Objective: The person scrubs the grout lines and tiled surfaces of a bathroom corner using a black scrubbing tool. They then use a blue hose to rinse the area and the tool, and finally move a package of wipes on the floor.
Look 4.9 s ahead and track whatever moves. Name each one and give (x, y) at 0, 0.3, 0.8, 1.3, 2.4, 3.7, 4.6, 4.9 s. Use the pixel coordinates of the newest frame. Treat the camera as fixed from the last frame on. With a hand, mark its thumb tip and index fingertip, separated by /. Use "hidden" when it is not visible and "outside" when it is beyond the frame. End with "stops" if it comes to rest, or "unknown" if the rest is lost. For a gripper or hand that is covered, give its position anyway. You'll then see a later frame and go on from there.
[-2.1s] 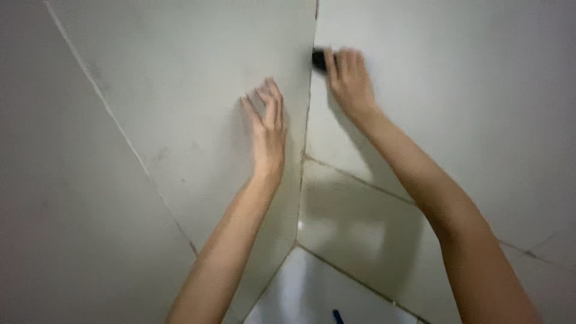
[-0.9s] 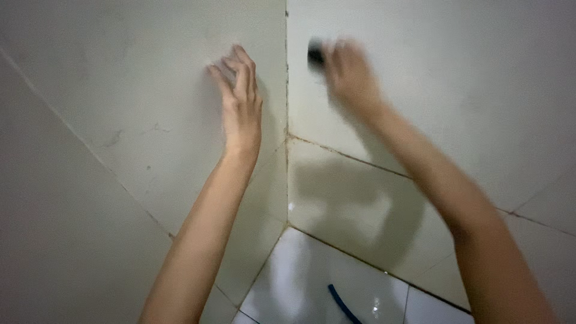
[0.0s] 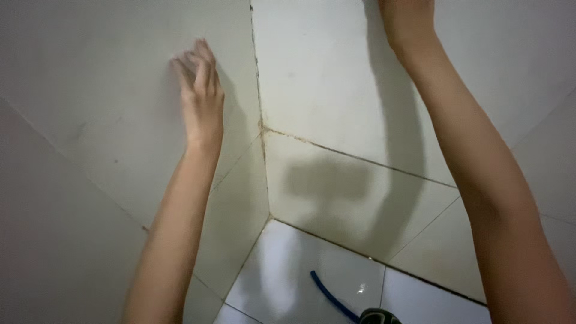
black scrub brush: (323, 110) (340, 96) (348, 117) (404, 8) hidden (435, 84) outside (450, 104)
left hand: (190, 109)/(195, 67) (191, 101)/(199, 54) (190, 97)/(194, 46) (169, 93)/(183, 38) (165, 86)/(183, 38) (180, 103)/(198, 69) (396, 41)/(430, 18) (385, 41)/(427, 10)
right hand: outside (346, 109)/(341, 86) (356, 129)/(346, 110) (415, 24)/(423, 5) unknown

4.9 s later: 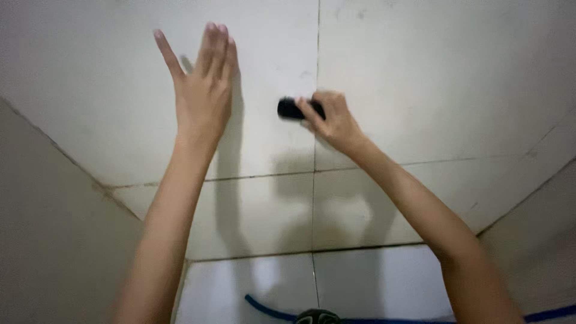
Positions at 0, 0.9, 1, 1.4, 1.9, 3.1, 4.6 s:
black scrub brush: (300, 109) outside outside (171, 167) (178, 198) (97, 179) (136, 199)
left hand: (207, 76)/(228, 39) (225, 84)/(213, 47) (213, 78)/(199, 56) (188, 170)/(172, 176) (189, 197)/(162, 195) (112, 183)/(84, 178) (149, 202)/(122, 198)

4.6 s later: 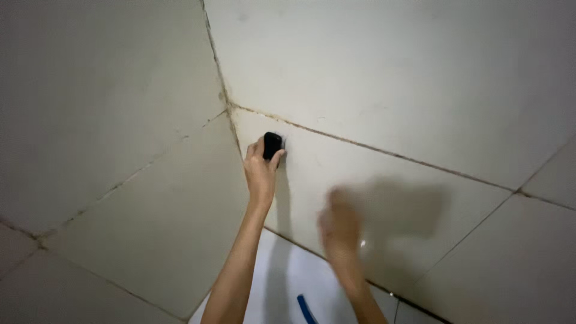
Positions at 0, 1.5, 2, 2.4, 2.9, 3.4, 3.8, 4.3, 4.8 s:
black scrub brush: (272, 146) (267, 111) (257, 127) (262, 104) (259, 123) (251, 137) (260, 121) (275, 130) (288, 152)
left hand: (280, 153)/(262, 140) (257, 131)/(264, 120) (276, 174)/(271, 155) (280, 182)/(279, 161) (279, 184)/(277, 162) stops
right hand: (322, 219)/(329, 210) (280, 134)/(267, 106) (268, 137)/(254, 120) (281, 118)/(259, 98) (278, 136)/(257, 118) (262, 142)/(244, 131) (278, 135)/(257, 117) (291, 140)/(272, 124) (300, 162)/(282, 148)

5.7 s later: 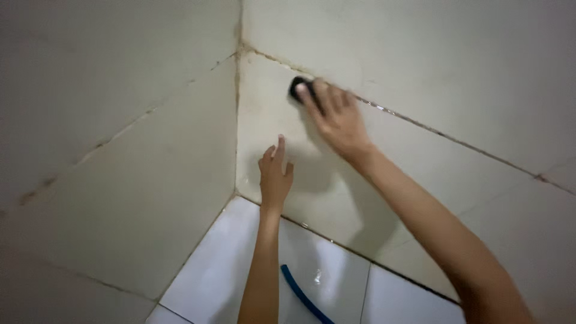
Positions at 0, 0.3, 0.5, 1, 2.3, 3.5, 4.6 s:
black scrub brush: (305, 94) (321, 138) (342, 106) (387, 147) (366, 124) (439, 190) (432, 139)
left hand: (289, 163)/(280, 136) (289, 164)/(279, 137) (289, 165)/(279, 137) (292, 163)/(280, 137) (297, 164)/(287, 135) (320, 144)/(337, 111) (325, 142)/(336, 109)
right hand: (316, 113)/(302, 90) (335, 148)/(317, 129) (356, 123)/(342, 101) (399, 160)/(378, 143) (382, 138)/(362, 122) (448, 203)/(430, 190) (440, 157)/(433, 136)

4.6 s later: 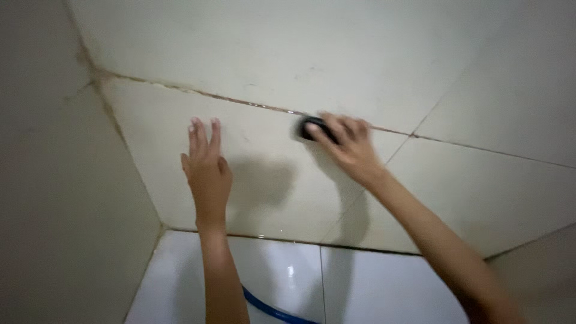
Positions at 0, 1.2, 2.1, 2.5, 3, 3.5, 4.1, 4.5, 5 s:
black scrub brush: (318, 130) (298, 125) (256, 106) (312, 128) (217, 103) (248, 106) (262, 113) (316, 153) (336, 136)
left hand: (215, 156)/(215, 120) (216, 159)/(216, 122) (207, 157)/(199, 123) (216, 162)/(210, 126) (211, 162)/(201, 126) (205, 163)/(193, 129) (210, 165)/(206, 145) (315, 164)/(304, 148) (331, 150)/(331, 118)
right hand: (331, 145)/(316, 127) (307, 140)/(290, 125) (273, 122)/(245, 102) (318, 141)/(300, 127) (232, 117)/(200, 100) (264, 120)/(234, 106) (270, 125)/(252, 112) (304, 163)/(325, 146) (346, 172)/(377, 155)

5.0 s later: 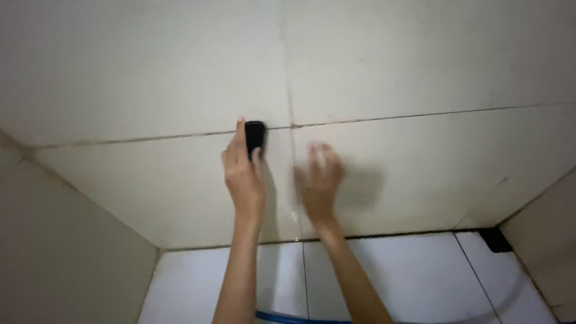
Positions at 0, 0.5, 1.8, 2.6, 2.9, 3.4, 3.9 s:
black scrub brush: (255, 139) (200, 134) (297, 157) (309, 160) (322, 98) (349, 155) (389, 105)
left hand: (258, 152)/(240, 123) (211, 148)/(186, 123) (280, 159)/(300, 143) (294, 163)/(316, 148) (309, 113)/(325, 85) (336, 160)/(357, 143) (369, 114)/(394, 90)
right hand: (292, 167)/(312, 144) (330, 169)/(356, 145) (346, 160)/(360, 132) (346, 157)/(357, 130) (351, 154)/(361, 128) (379, 146)/(398, 121) (386, 144)/(405, 118)

